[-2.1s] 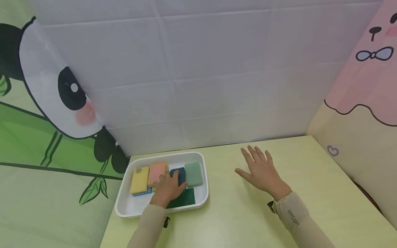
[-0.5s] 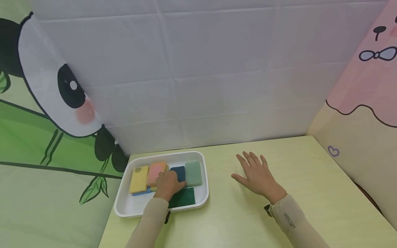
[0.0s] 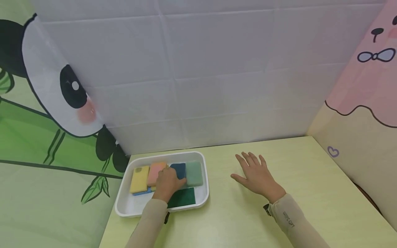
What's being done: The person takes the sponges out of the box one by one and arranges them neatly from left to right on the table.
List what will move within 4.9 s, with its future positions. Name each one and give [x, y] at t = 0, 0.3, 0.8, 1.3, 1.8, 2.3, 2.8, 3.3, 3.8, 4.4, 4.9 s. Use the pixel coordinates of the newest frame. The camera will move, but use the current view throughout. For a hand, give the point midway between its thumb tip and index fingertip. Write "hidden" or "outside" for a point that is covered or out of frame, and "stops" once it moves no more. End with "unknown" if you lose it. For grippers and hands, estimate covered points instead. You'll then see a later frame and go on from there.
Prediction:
dark blue sponge: [178, 172] [179, 169] [186, 166] [198, 167] [205, 168] [212, 172] [219, 176] [222, 178] [223, 179] [226, 175] [228, 168]
left hand: [174, 180] [176, 177] [182, 174] [189, 173] [196, 170] [202, 172] [209, 175] [212, 176] [212, 176] [203, 176] [198, 179]
right hand: [229, 165] [229, 165] [229, 164] [230, 166] [229, 167] [227, 168] [223, 171] [220, 176] [221, 178] [224, 174] [226, 168]

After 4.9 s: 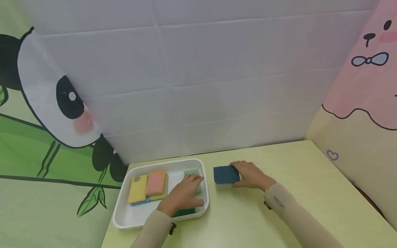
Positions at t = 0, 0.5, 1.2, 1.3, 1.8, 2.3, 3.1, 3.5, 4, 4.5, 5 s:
left hand: [197, 187] [196, 190] [195, 193] [196, 193] [195, 195] [195, 195] [194, 192] [193, 191] [191, 187] [187, 186] [187, 184]
right hand: [225, 175] [222, 171] [222, 168] [222, 168] [222, 169] [222, 168] [228, 171] [230, 179] [231, 181] stops

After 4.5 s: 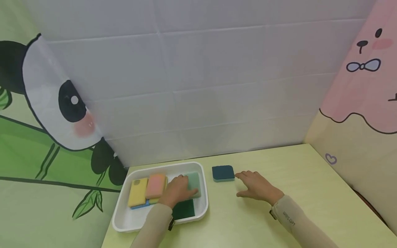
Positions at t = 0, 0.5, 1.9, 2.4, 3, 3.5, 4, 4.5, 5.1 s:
light green sponge: [194, 184] [194, 184] [192, 185] [189, 183] [187, 180] [191, 182] [197, 182] [207, 184] [215, 184]
left hand: [187, 188] [187, 187] [187, 189] [181, 189] [177, 186] [180, 184] [186, 182] [195, 183] [205, 184]
right hand: [231, 185] [231, 185] [230, 189] [227, 190] [226, 188] [227, 185] [225, 182] [217, 182] [212, 184]

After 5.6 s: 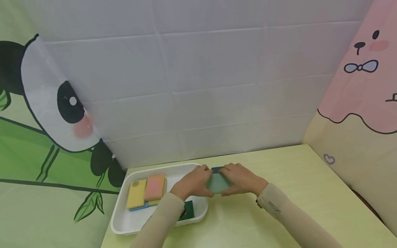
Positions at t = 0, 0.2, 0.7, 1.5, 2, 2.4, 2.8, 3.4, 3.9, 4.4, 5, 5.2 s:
light green sponge: [217, 183] [218, 183] [228, 179] [244, 171] [244, 170] [243, 169] [244, 169] [246, 172] stops
left hand: [207, 183] [204, 182] [196, 186] [188, 192] [186, 194] [184, 197] [183, 199] [182, 199] [181, 199] [180, 195] [162, 190] [157, 189]
right hand: [215, 183] [216, 183] [226, 179] [241, 171] [242, 171] [242, 171] [243, 171] [242, 170] [241, 180] [240, 190] [237, 195] [237, 195]

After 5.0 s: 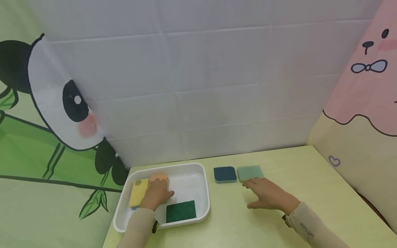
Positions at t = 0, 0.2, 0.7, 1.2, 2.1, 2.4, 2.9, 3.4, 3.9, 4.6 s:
pink and orange sponge: [158, 178] [158, 178] [160, 182] [160, 182] [167, 176] [172, 176] [183, 178] [193, 182] [202, 183] [213, 184]
left hand: [164, 189] [160, 188] [156, 188] [155, 189] [161, 182] [164, 181] [174, 179] [184, 181] [193, 182] [204, 183]
right hand: [239, 196] [239, 196] [239, 198] [238, 199] [238, 197] [239, 195] [240, 193] [238, 187] [235, 181] [226, 180]

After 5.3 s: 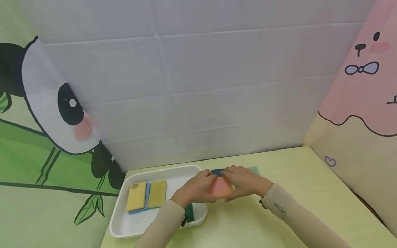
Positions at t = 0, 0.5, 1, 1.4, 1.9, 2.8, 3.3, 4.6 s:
pink and orange sponge: [220, 187] [222, 188] [225, 187] [234, 185] [245, 182] [252, 188] stops
left hand: [211, 187] [213, 188] [206, 187] [200, 190] [197, 192] [195, 195] [194, 195] [183, 194]
right hand: [217, 186] [217, 188] [223, 187] [232, 185] [243, 182] [249, 186] [249, 188] [246, 187]

